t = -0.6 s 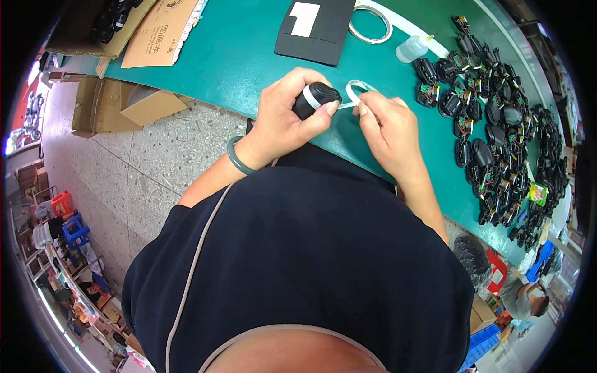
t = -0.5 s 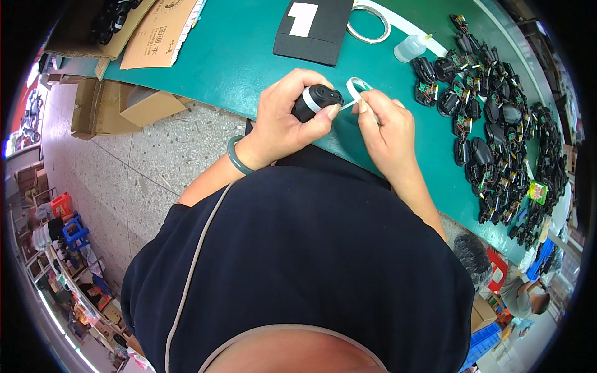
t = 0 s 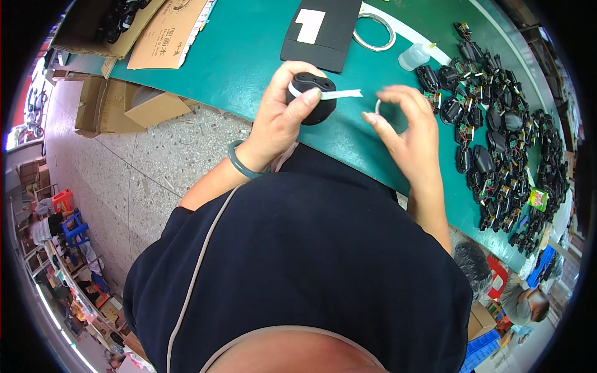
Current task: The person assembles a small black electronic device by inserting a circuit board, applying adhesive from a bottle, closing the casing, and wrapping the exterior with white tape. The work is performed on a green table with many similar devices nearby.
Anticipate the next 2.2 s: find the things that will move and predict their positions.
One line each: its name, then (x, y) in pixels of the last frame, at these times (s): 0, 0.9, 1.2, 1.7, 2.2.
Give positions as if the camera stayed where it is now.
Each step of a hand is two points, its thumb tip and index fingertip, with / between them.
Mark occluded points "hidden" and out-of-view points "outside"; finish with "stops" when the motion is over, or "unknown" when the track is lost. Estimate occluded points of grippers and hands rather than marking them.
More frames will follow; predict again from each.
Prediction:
black oval electronic device: (312, 97) (326, 109) (336, 123) (334, 112) (342, 102)
left hand: (314, 91)/(317, 76) (331, 110)/(336, 94) (336, 134)/(342, 97) (335, 136)/(346, 75) (349, 104)/(354, 74)
right hand: (368, 116)/(385, 103) (354, 107)/(360, 108) (354, 111)/(362, 105) (342, 128)/(355, 109) (342, 107)/(352, 99)

